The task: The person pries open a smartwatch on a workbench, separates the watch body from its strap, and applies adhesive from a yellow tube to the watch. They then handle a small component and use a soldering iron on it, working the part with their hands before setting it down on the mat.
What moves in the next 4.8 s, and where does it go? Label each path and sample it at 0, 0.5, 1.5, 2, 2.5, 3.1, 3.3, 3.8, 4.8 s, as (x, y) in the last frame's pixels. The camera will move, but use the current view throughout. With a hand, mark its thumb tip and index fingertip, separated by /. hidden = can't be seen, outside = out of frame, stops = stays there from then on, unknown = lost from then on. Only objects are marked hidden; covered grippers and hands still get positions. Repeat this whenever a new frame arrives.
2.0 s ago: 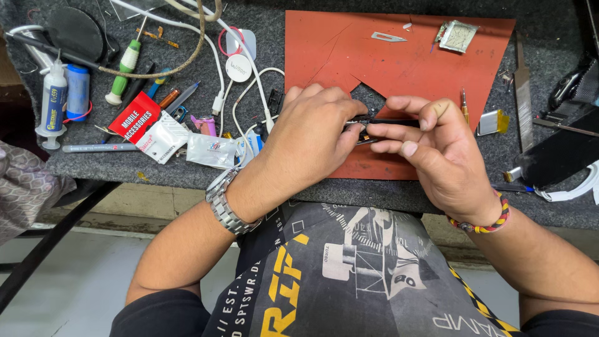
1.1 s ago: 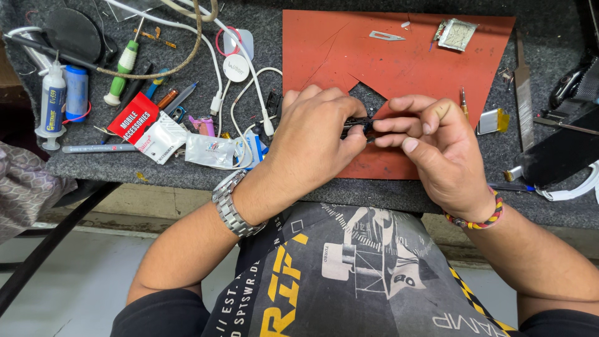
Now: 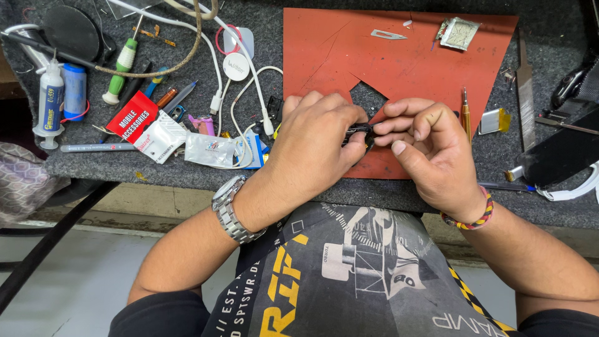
right hand: (398, 143)/(417, 133) (399, 150)/(419, 139) (400, 153)/(424, 148) (398, 153)/(419, 148) (396, 158)/(418, 155) (390, 152)/(416, 145) (391, 145)/(415, 137) (382, 142)/(397, 127) (375, 144)/(376, 134)

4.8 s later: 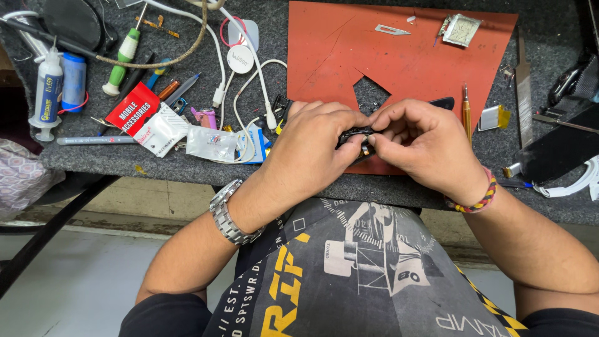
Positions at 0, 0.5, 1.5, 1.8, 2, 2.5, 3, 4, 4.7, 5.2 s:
black smartwatch with strap: (361, 138) (362, 139) (362, 140) (362, 140) (362, 140) (364, 119) (368, 107) stops
left hand: (363, 139)/(366, 124) (361, 144)/(368, 119) (363, 141)/(366, 129) (362, 143)/(365, 131) (362, 142)/(365, 130) (345, 110)/(347, 76) (340, 119)/(354, 88) (352, 133)/(371, 66) (360, 134)/(371, 70) (357, 130)/(368, 74)
right hand: (375, 141)/(376, 131) (376, 144)/(391, 135) (378, 143)/(394, 137) (376, 146)/(393, 138) (377, 144)/(393, 137) (389, 120)/(401, 115) (390, 147)/(388, 124) (386, 133)/(383, 100) (382, 126)/(384, 83) (381, 130)/(385, 86)

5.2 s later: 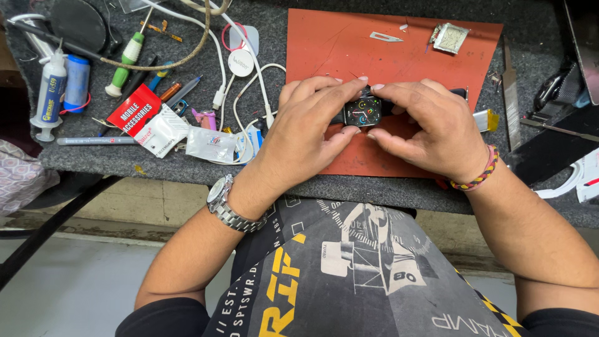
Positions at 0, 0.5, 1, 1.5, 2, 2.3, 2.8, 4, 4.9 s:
black smartwatch with strap: (362, 111) (365, 111) (365, 112) (364, 109) (365, 110) (364, 113) (363, 110) (360, 127) (370, 129)
left hand: (353, 133)/(364, 79) (356, 133)/(370, 83) (359, 133)/(373, 82) (355, 135)/(358, 118) (352, 132)/(360, 106) (350, 121)/(358, 101) (353, 128)/(357, 106) (359, 140)/(362, 110) (357, 156)/(364, 106)
right hand: (376, 133)/(380, 91) (376, 127)/(378, 91) (378, 127)/(381, 93) (375, 130)/(376, 111) (376, 125)/(381, 100) (383, 128)/(387, 101) (373, 121)/(377, 97) (375, 140)/(376, 123) (381, 143)/(380, 107)

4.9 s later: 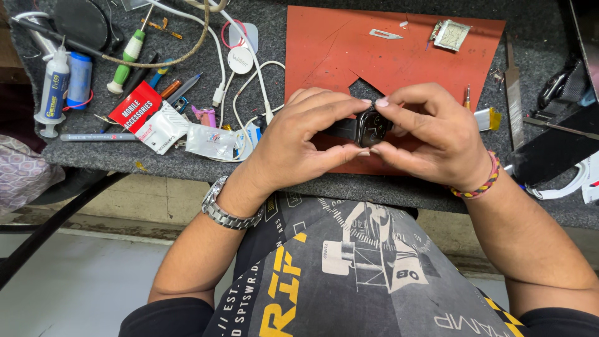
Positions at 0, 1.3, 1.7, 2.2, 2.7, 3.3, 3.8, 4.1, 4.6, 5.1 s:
left hand: (356, 154)/(364, 104) (359, 154)/(365, 102) (359, 154)/(365, 101) (353, 140)/(360, 105) (357, 141)/(363, 117) (360, 141)/(363, 114) (361, 157)/(370, 111) (360, 153)/(365, 114) (360, 153)/(364, 106) (353, 147)/(362, 101)
right hand: (381, 142)/(380, 105) (394, 144)/(393, 106) (382, 146)/(384, 121) (381, 137)/(382, 125) (378, 138)/(393, 118) (378, 139)/(388, 119) (386, 136)/(396, 115) (390, 136)/(399, 118) (377, 159)/(385, 110) (379, 145)/(384, 108)

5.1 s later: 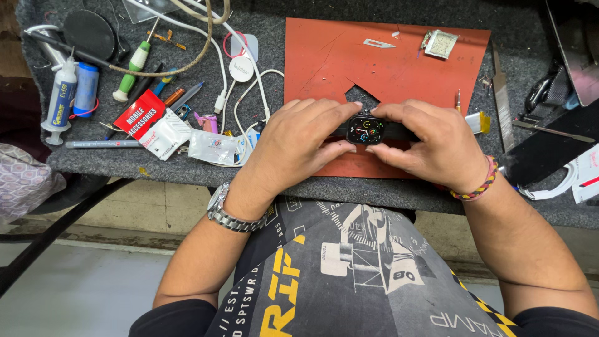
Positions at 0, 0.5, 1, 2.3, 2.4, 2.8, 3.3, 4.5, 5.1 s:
black smartwatch with strap: (365, 130) (363, 129) (366, 132) (379, 91) (369, 89) (378, 80) (384, 94) (374, 82) (364, 86)
left hand: (351, 150)/(358, 106) (353, 151)/(361, 110) (357, 151)/(365, 116) (367, 110)/(376, 71) (354, 108)/(350, 74) outside (366, 128)/(376, 99) (358, 121)/(349, 84) (352, 107)/(357, 68)
right hand: (376, 149)/(379, 113) (373, 145)/(376, 111) (373, 147)/(376, 113) (365, 104)/(371, 65) (356, 95)/(364, 54) (364, 89)/(375, 48) (368, 99)/(376, 60) (367, 77)/(374, 42) (356, 95)/(364, 53)

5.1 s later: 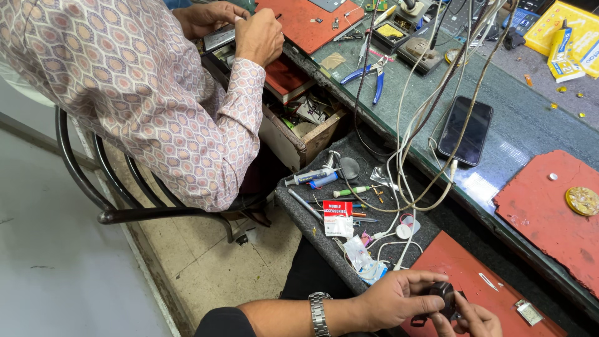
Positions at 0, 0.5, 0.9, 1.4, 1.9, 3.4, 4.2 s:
black smartwatch with strap: (444, 300) (443, 310) (442, 325) (439, 333) outside (440, 329) (429, 325)
left hand: (436, 302)/(448, 283) (437, 305)/(451, 296) (436, 322)/(454, 314) outside/(460, 323) outside/(432, 320) (423, 326)/(435, 309) (411, 330)/(430, 310)
right hand: (428, 304)/(449, 280) (424, 324)/(444, 284) outside/(450, 306) outside/(455, 323) outside/(442, 330) outside/(448, 331) outside/(442, 336)

